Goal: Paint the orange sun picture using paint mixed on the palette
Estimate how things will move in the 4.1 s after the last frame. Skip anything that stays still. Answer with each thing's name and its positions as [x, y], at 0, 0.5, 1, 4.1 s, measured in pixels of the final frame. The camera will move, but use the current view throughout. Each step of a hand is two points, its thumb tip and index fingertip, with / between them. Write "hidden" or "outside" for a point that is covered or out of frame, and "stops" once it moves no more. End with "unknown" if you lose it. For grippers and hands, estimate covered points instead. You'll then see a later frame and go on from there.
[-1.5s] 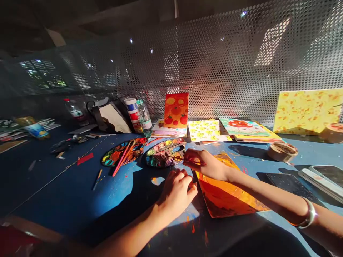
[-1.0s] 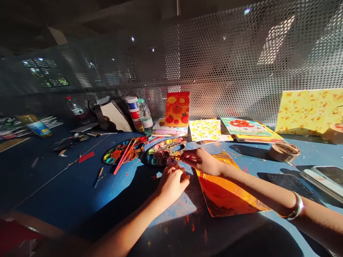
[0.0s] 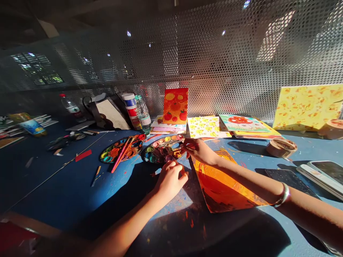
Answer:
thin red paintbrush: [186, 148] [190, 138] [187, 141] [201, 157]
right hand: [179, 147]/[184, 151] [197, 127]/[199, 136] [179, 139]/[183, 143] [205, 161]/[203, 169]

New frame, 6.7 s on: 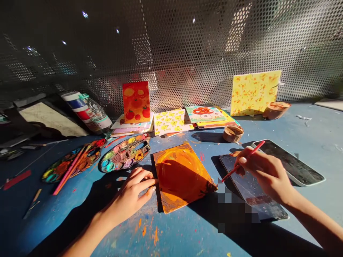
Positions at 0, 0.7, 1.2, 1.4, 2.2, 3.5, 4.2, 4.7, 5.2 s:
thin red paintbrush: [241, 163] [246, 161] [236, 162] [235, 161] [235, 151] [240, 161] [241, 165] [249, 163] [250, 164]
left hand: [152, 187]/[157, 186] [147, 188]/[155, 189] [146, 188]/[157, 187] [145, 188]/[157, 187] [149, 187]/[159, 183] [145, 182]/[155, 182] stops
right hand: [240, 162]/[243, 169] [241, 160]/[242, 168] [235, 156]/[236, 165] [234, 154]/[235, 164] [246, 144]/[237, 149] [235, 161]/[240, 164] [236, 163]/[239, 167] [242, 162]/[242, 166] [243, 161]/[242, 165]

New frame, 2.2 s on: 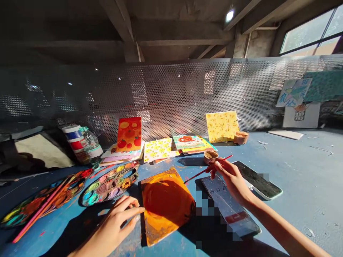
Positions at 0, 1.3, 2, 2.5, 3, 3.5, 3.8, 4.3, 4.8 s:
thin red paintbrush: [208, 170] [212, 177] [212, 181] [217, 178] [218, 179] [212, 181] [211, 186] [218, 180] [209, 189]
left hand: [136, 215]/[147, 211] [133, 210]/[143, 212] [134, 211]/[141, 212] [135, 210]/[143, 210] [134, 211]/[141, 211] [135, 210]/[143, 211] [135, 211]/[142, 211] [135, 211]/[141, 212] [133, 211]/[138, 214]
right hand: [213, 163]/[211, 169] [208, 177]/[213, 181] [208, 179]/[212, 183] [212, 177]/[214, 182] [213, 177]/[214, 181] [208, 183]/[211, 187] [208, 185]/[211, 189] [213, 180]/[215, 183] [206, 189]/[208, 194]

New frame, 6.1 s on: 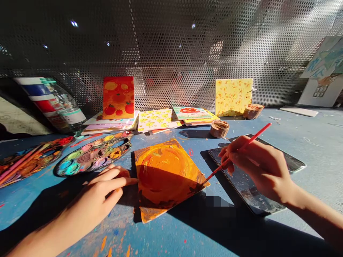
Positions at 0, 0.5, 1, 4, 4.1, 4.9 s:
thin red paintbrush: [236, 155] [238, 145] [239, 156] [98, 145] [91, 150] [155, 119]
right hand: [228, 155]/[231, 161] [228, 151]/[227, 154] [230, 160]/[225, 168] [91, 145]/[102, 150] [75, 153]/[91, 157] [150, 118]/[157, 123]

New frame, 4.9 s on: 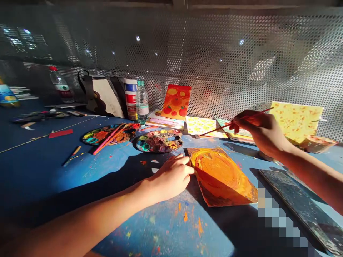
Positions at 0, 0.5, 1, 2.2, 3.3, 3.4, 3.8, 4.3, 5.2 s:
thin red paintbrush: [233, 123] [264, 150] [262, 151] [249, 138] [254, 137] [257, 136] [254, 136] [257, 136] [263, 134]
left hand: [187, 173]/[193, 180] [186, 169]/[199, 175] [186, 168]/[198, 173] stops
right hand: [231, 121]/[231, 127] [263, 149]/[271, 154] [266, 149]/[269, 159] [243, 133]/[250, 139] [248, 131]/[256, 137] [249, 130]/[258, 136] [250, 131]/[259, 136] [252, 132]/[259, 137] [256, 128]/[263, 135]

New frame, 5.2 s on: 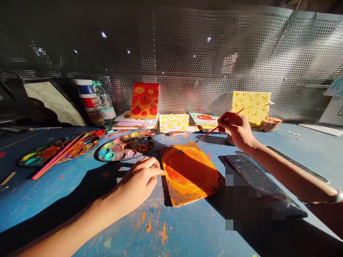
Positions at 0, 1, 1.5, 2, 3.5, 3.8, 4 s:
thin red paintbrush: [219, 126] [126, 141] [127, 137] [129, 137] [184, 134] [187, 133] [184, 135]
right hand: [213, 120]/[221, 126] [121, 138]/[128, 140] [123, 134]/[129, 137] [125, 132]/[131, 135] [184, 129]/[192, 130] [184, 130]/[192, 130] [184, 132]/[191, 131]

